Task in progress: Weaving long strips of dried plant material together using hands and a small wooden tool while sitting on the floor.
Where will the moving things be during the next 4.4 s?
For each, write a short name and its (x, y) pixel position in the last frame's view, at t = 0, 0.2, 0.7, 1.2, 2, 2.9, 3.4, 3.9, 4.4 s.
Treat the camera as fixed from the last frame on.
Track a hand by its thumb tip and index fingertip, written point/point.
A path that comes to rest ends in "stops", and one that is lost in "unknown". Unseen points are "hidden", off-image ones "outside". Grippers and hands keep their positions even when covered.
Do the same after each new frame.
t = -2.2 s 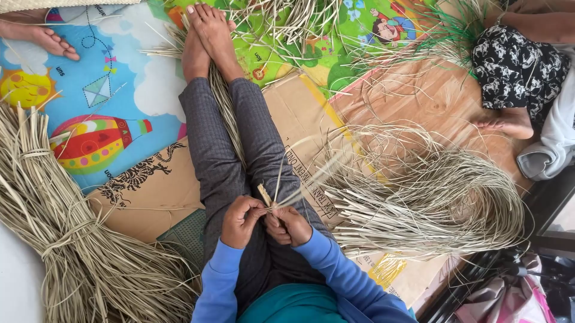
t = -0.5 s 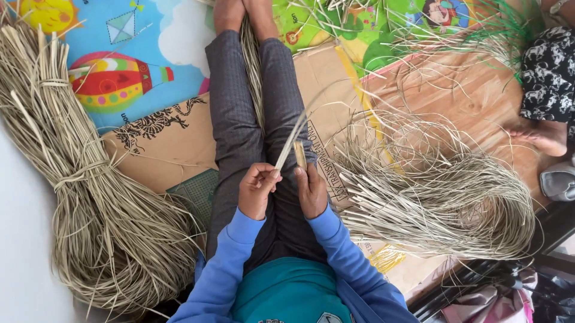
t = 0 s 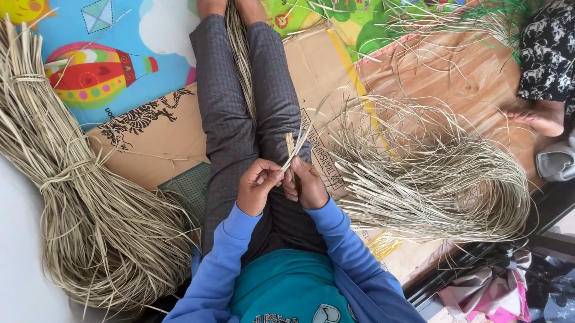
small flat wooden stick: (291, 153) (285, 155) (326, 166) (296, 155) (291, 163) (291, 148) (289, 161) (333, 147) (315, 138)
small bunch of dried plant strips: (296, 149) (303, 152) (282, 165) (286, 140) (292, 148) (301, 144) (315, 162) (244, 111) (291, 129)
left hand: (282, 173)/(279, 170) (283, 170)/(282, 168) (243, 152)/(241, 152) (271, 163)/(271, 160) (267, 160)/(266, 161) (279, 163)/(278, 163) (279, 168)/(279, 170) (227, 151)/(226, 148) (277, 157)/(275, 153)
right hand: (297, 156)/(289, 179) (291, 160)/(287, 179) (333, 171)/(331, 196) (293, 168)/(290, 173) (299, 170)/(302, 193) (293, 159)/(288, 171) (297, 166)/(296, 189) (330, 158)/(323, 168) (307, 153)/(305, 155)

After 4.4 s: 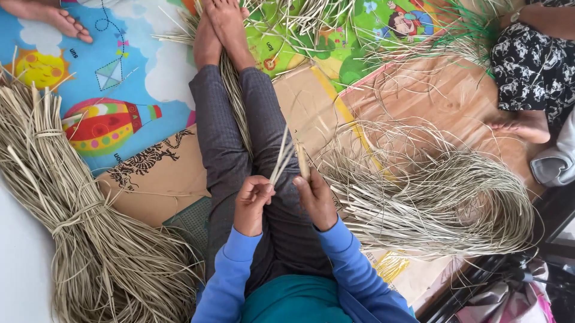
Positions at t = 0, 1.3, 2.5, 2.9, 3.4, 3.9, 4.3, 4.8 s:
small flat wooden stick: (304, 165) (289, 170) (277, 189) (291, 211) (274, 188) (274, 188) (277, 190) (288, 183)
small bunch of dried plant strips: (282, 160) (255, 145) (294, 184) (249, 161) (241, 145) (292, 181) (272, 201) (257, 175)
left hand: (272, 186)/(269, 183) (236, 186)/(233, 187) (274, 197)/(275, 197) (228, 185)/(224, 186) (234, 187)/(236, 190) (267, 200)/(268, 206) (248, 200)/(247, 205) (229, 201)/(232, 207)
right hand: (298, 179)/(297, 182) (286, 188)/(287, 194) (279, 197)/(281, 214) (299, 217)/(307, 242) (272, 198)/(266, 214) (277, 197)/(275, 211) (287, 190)/(292, 213) (288, 197)/(287, 203)

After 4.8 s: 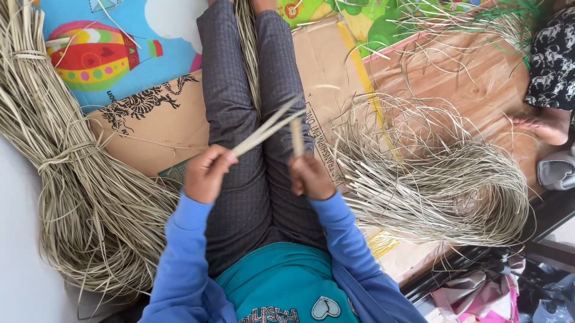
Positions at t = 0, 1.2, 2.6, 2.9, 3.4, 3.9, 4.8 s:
small flat wooden stick: (297, 144) (316, 153) (363, 135) (279, 165) (336, 128) (288, 160) (283, 161)
small bunch of dried plant strips: (267, 130) (270, 126) (269, 171) (302, 151) (251, 188) (270, 185) (267, 187)
left hand: (232, 154)/(234, 161) (238, 147)/(239, 157) (220, 208)/(215, 212) (265, 194)/(258, 197) (172, 239)/(171, 240) (257, 196)/(251, 201) (261, 191)/(252, 197)
right hand: (295, 158)/(293, 165) (313, 157)/(311, 174) (358, 124)/(339, 121) (265, 166)/(274, 178) (327, 121)/(329, 140) (273, 157)/(282, 176) (269, 158)/(270, 183)

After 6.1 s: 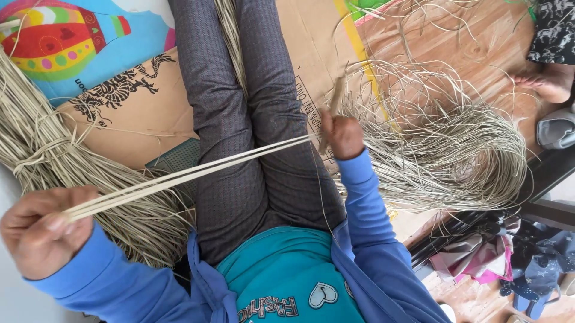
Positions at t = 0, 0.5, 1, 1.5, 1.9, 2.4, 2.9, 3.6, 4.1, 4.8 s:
small flat wooden stick: (332, 113) (364, 154) (293, 143) (294, 143) (272, 148) (314, 117) (288, 128) (322, 134) (293, 145) (330, 91)
small bunch of dried plant strips: (193, 172) (264, 137) (272, 137) (272, 138) (291, 143) (242, 159) (261, 153) (267, 144) (267, 146) (241, 161)
left hand: (56, 219)/(59, 224) (228, 161)/(229, 167) (250, 160)/(252, 162) (256, 161)/(256, 164) (260, 166)/(258, 170) (173, 192)/(171, 191) (246, 148)/(248, 131) (253, 152)/(249, 162) (262, 155)/(261, 165) (171, 233)/(176, 233)
right hand: (321, 112)/(326, 130) (357, 152)/(321, 148) (280, 143)/(266, 154) (283, 140)/(264, 149) (255, 146)/(262, 159) (304, 110)/(311, 130) (273, 125)/(289, 141) (307, 130)/(296, 145) (280, 142)/(267, 143) (322, 89)/(329, 111)

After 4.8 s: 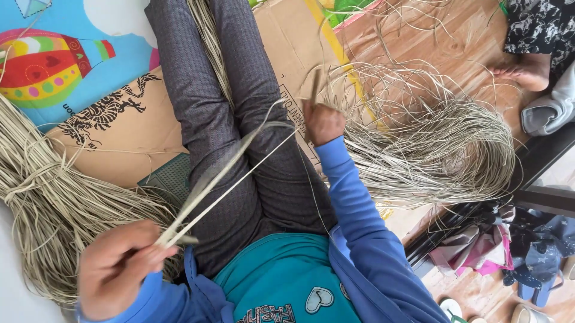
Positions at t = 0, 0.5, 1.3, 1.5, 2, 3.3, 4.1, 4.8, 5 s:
small flat wooden stick: (313, 99) (304, 142) (270, 129) (289, 117) (355, 92) (327, 99) (441, 132) (277, 132) (287, 124)
small bunch of dried plant strips: (229, 175) (251, 158) (258, 175) (261, 180) (242, 171) (224, 213) (236, 153) (253, 181) (247, 193)
left hand: (161, 252)/(167, 251) (236, 175)/(232, 190) (250, 190)/(240, 209) (242, 213)/(229, 234) (209, 217)/(202, 224) (141, 298)/(132, 311) (214, 171)/(208, 194) (235, 210)/(219, 235) (215, 236)/(204, 248)
right hand: (305, 98)/(314, 118) (290, 141)/(289, 159) (254, 134)/(274, 149) (275, 118)/(296, 136) (345, 83)/(347, 91) (320, 97)/(325, 115) (427, 119)/(401, 119) (260, 131)/(282, 152) (277, 119)/(291, 135)

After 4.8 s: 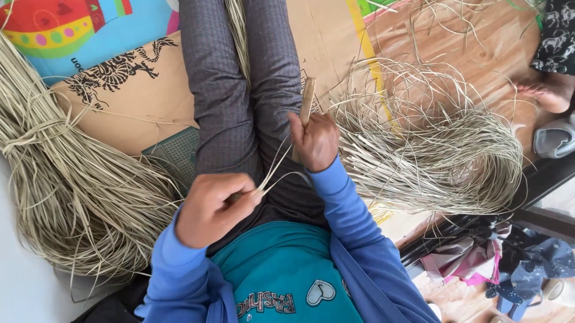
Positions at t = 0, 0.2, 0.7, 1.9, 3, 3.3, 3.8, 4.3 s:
small flat wooden stick: (304, 118) (313, 112) (375, 101) (341, 100) (342, 92) (393, 94) (305, 136) (281, 139)
small bunch of dried plant strips: (276, 166) (266, 177) (262, 164) (259, 175) (267, 173) (271, 142) (278, 132) (288, 142)
left hand: (260, 192)/(239, 215) (236, 216)/(223, 227) (204, 213)/(201, 224) (203, 225)/(201, 233) (217, 231)/(213, 234) (219, 187)/(221, 193) (254, 149)/(260, 160) (269, 153)/(266, 167)
right hand: (288, 115)/(304, 140) (304, 105)/(314, 124) (369, 94)/(369, 114) (335, 97)/(336, 115) (335, 88)/(338, 106) (376, 89)/(407, 76) (301, 145)/(299, 154) (284, 149)/(280, 165)

